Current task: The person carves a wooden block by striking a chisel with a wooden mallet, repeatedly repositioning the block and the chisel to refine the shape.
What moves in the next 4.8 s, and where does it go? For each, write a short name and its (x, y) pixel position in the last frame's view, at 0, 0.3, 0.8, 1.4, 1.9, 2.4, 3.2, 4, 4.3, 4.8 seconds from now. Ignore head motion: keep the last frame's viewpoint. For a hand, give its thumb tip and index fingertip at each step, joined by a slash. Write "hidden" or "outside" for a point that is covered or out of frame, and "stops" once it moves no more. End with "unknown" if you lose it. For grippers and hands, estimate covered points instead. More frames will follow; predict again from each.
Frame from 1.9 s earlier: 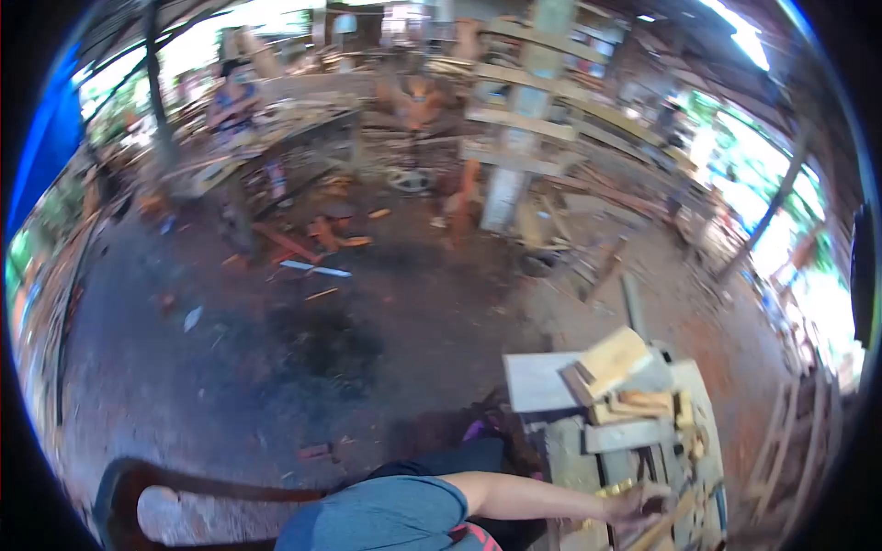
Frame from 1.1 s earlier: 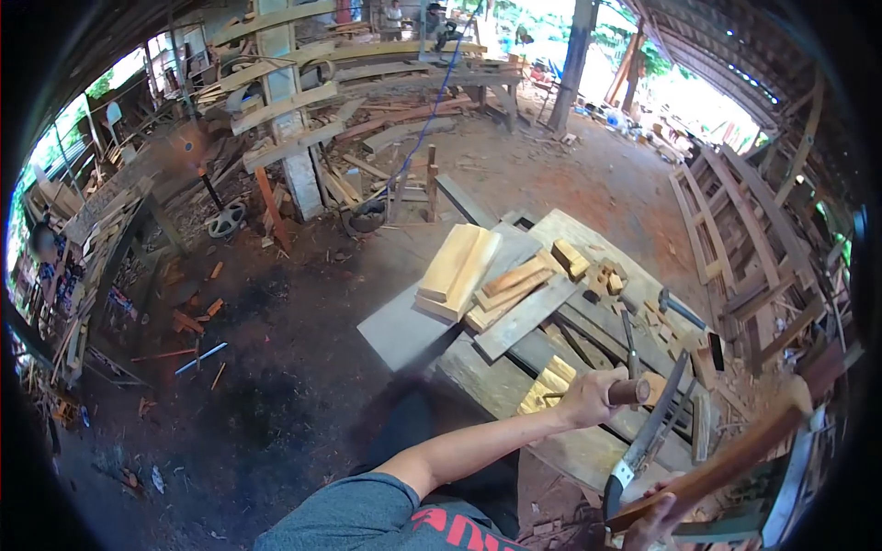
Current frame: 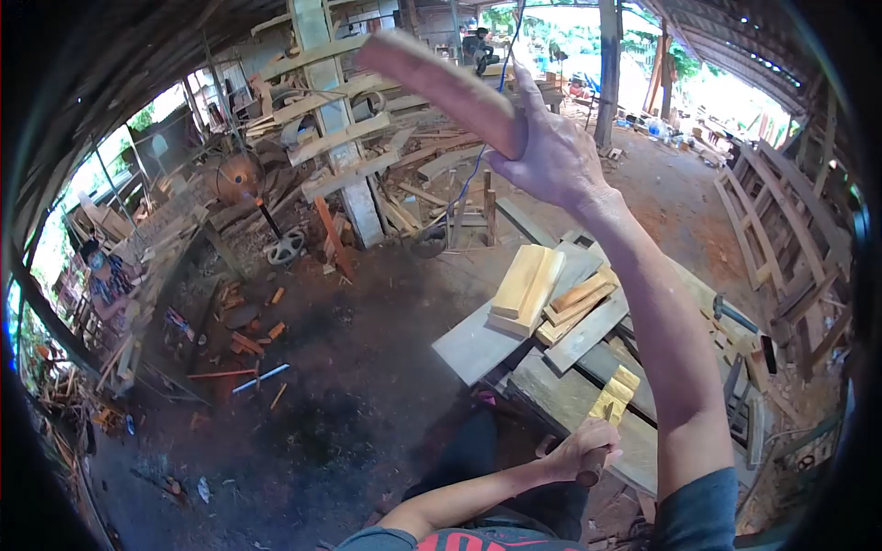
wooden-handled chisel: (594, 459) (591, 462) (588, 440) (633, 354) (664, 364) (661, 372) (601, 354) (580, 357) (586, 355) (599, 352)
long curved wooden mallet: (475, 107) (485, 125) (609, 252) (691, 439) (714, 400) (708, 364) (628, 302) (605, 340) (600, 351) (686, 443)
left hand: (614, 453)/(608, 447) (611, 465)/(609, 459) (615, 432)/(606, 428) (660, 354)/(646, 353) (680, 366)/(677, 355) (674, 379)/(672, 369) (623, 346)/(615, 351) (599, 351)/(579, 330) (591, 340)/(581, 335) (613, 327)/(604, 334)
right hand: (502, 158)/(531, 68) (504, 176)/(532, 92) (605, 295)/(626, 254) (668, 461)/(687, 445) (691, 456)/(725, 422) (700, 425)/(722, 389) (649, 364)/(671, 321) (604, 353)/(626, 328) (606, 382)/(626, 349) (664, 475)/(689, 462)

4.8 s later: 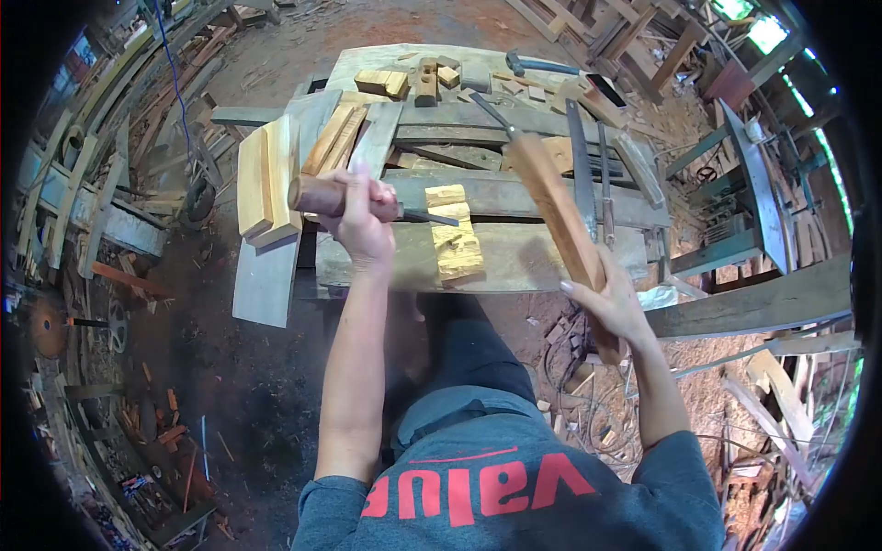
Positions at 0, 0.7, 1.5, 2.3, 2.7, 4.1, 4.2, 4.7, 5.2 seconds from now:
wooden-handled chisel: (361, 205) (555, 188) (572, 208) (501, 260) (529, 274) (554, 232) (549, 229) (537, 222) (526, 211)
long curved wooden mallet: (568, 234) (715, 234) (634, 246) (566, 212) (549, 347) (644, 286) (621, 277) (704, 291) (612, 260)
carved yellow wooden block: (453, 236) (453, 236) (453, 236) (453, 236) (453, 236) (428, 229) (408, 254) stops
left hand: (356, 163)/(352, 179) (571, 186)/(565, 175) (580, 206)/(580, 192) (535, 241)/(516, 246) (555, 271)/(542, 255) (566, 237)/(568, 220) (558, 232)/(561, 216) (553, 226)/(552, 206) (534, 215)/(532, 197)
right hand: (565, 288)/(585, 251) (675, 280)/(671, 244) (621, 299)/(622, 273) (570, 258)/(582, 220) (540, 370)/(539, 337) (603, 322)/(613, 295) (603, 320)/(608, 290) (663, 317)/(671, 261) (592, 309)/(606, 278)

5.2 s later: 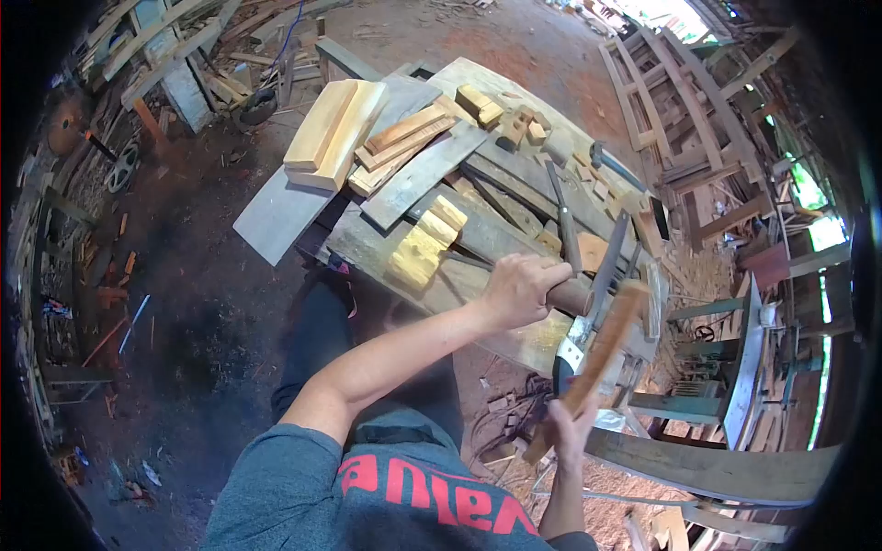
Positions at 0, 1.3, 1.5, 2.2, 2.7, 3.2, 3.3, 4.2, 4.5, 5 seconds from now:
wooden-handled chisel: (546, 288) (443, 203) (439, 210) (435, 205) (410, 187) (396, 190) (397, 194) (458, 217) (473, 234) (461, 240)
long curved wooden mallet: (593, 366) (600, 228) (494, 215) (486, 197) (384, 46) (423, 163) (375, 89) (571, 180) (565, 202) (491, 249)
left hand: (550, 295)/(558, 279) (482, 194)/(465, 210) (473, 205)/(465, 207) (465, 201)/(455, 203) (448, 188)/(436, 199) (432, 190)/(415, 193) (430, 187)/(410, 190) (484, 211)/(476, 203) (498, 239)/(489, 229) (493, 234)/(490, 228)
right hand: (554, 398)/(579, 379) (551, 329)/(600, 278) (512, 314)/(549, 247) (512, 280)/(555, 215) (403, 221)/(478, 103) (451, 240)/(509, 187) (400, 210)/(475, 125) (534, 327)/(614, 234) (567, 344)/(626, 270) (544, 362)/(596, 287)

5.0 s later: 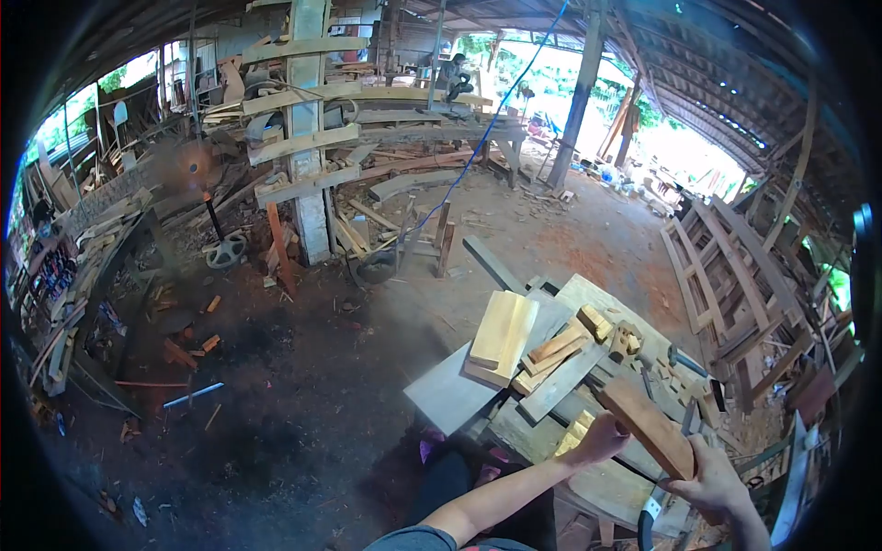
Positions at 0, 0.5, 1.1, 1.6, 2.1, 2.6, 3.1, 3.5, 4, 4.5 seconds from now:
wooden-handled chisel: (615, 430) (626, 430) (630, 434) (584, 406) (599, 411) (614, 422) (647, 472) stops
long curved wooden mallet: (653, 431) (707, 382) (710, 387) (695, 458) (679, 472) (718, 464) (664, 513) (684, 521) (691, 515) (723, 511)
left hand: (635, 425)/(634, 421) (639, 432)/(642, 422) (641, 440)/(645, 429) (606, 393)/(595, 400) (618, 402)/(608, 407) (637, 420)/(625, 423) (652, 480)/(660, 468) (643, 487)/(652, 474) (648, 484)/(657, 473) (650, 483)/(658, 471)
right hand: (677, 479)/(699, 440) (683, 465)/(711, 422) (691, 463)/(716, 417) (674, 502)/(694, 476) (660, 510)/(678, 490) (685, 496)/(699, 474) (645, 546)/(664, 528) (660, 542)/(663, 529) (666, 535)/(666, 523) (699, 530)/(698, 513)

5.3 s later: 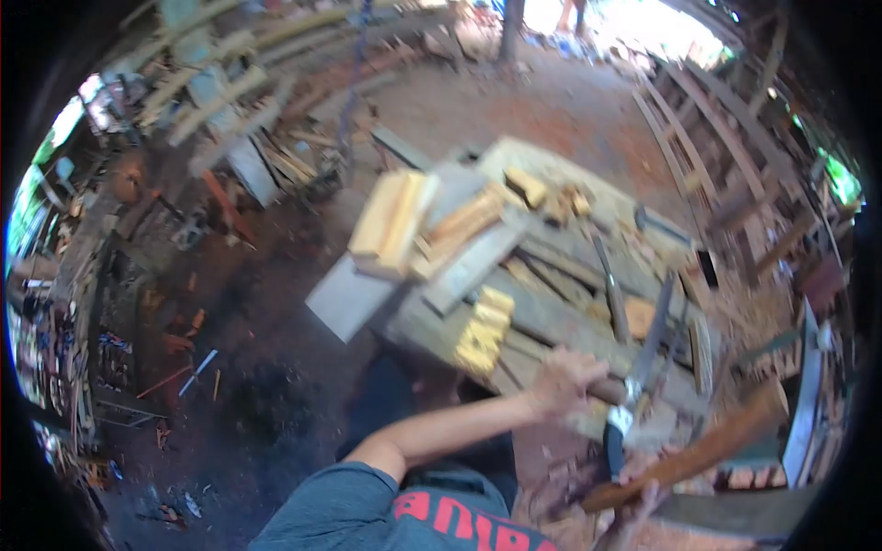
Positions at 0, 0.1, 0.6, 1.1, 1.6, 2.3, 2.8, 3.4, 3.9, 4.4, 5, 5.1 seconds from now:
wooden-handled chisel: (584, 383) (581, 379) (570, 365) (492, 284) (487, 332) (507, 313) (494, 294) (465, 301) (469, 317) (470, 318) (483, 296) (486, 291)
long curved wooden mallet: (696, 455) (713, 481) (613, 400) (587, 389) (527, 402) (550, 415) (561, 402) (540, 280) (418, 200) (388, 33) (470, 264) (452, 206)
left hand: (590, 392)/(598, 376) (590, 387)/(598, 373) (588, 371)/(592, 359) (521, 285)/(515, 272) (492, 354)/(482, 320) (521, 326)/(516, 308) (531, 289)/(514, 300) (495, 287)/(482, 301) (494, 304)/(488, 317) (495, 308)/(489, 322) (501, 293)/(499, 284) (505, 292)/(501, 281)
right hand: (650, 487)/(665, 453) (636, 486)/(660, 454) (580, 455)/(602, 433) (552, 437)/(574, 420) (511, 435)/(522, 427) (535, 439)/(547, 427) (545, 445)/(554, 430) (538, 351)/(572, 301) (440, 349)/(490, 249) (404, 100)/(432, 31) (518, 315)/(523, 254) (511, 300)/(514, 228)

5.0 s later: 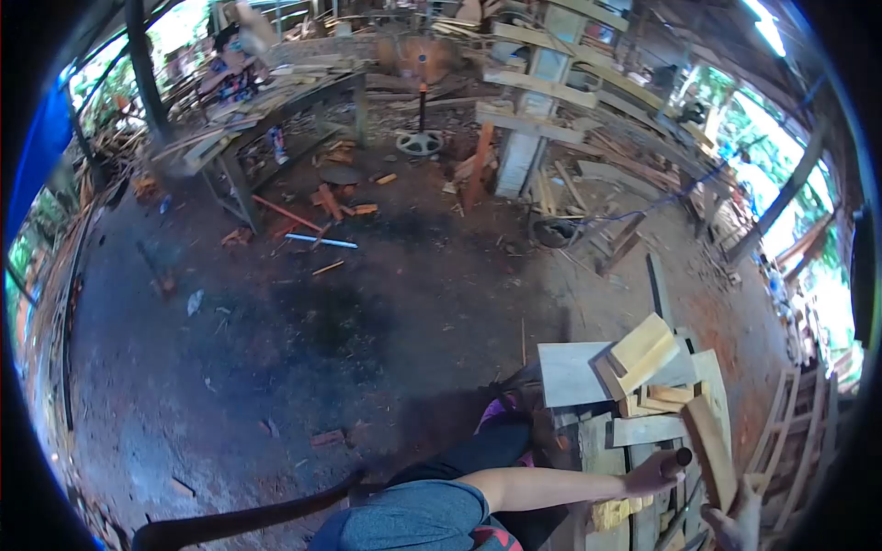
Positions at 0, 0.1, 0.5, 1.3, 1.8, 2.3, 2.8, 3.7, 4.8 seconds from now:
wooden-handled chisel: (666, 468) (668, 466) (671, 462) (666, 467) (661, 467) (638, 450) (668, 484) (678, 521) (677, 513)
long curved wooden mallet: (714, 461) (746, 434) (737, 448) (721, 456) (702, 479) (699, 507) (695, 548) (752, 515) (731, 518)
carved yellow wooden block: (619, 511) (619, 511) (619, 511) (619, 511) (619, 511) (633, 520) (637, 532) stops
left hand: (678, 476)/(680, 469) (678, 477)/(680, 468) (682, 473)/(681, 464) (680, 478)/(674, 476) (679, 473)/(671, 470) (654, 447)/(650, 444) (684, 489)/(675, 485) (687, 527)/(693, 521) (683, 522)/(693, 514)
right hand: (714, 506)/(735, 478) (730, 500)/(752, 468) (707, 516)/(734, 484) (709, 515)/(739, 489) (694, 517)/(722, 493) (675, 542)/(694, 528) outside outside outside

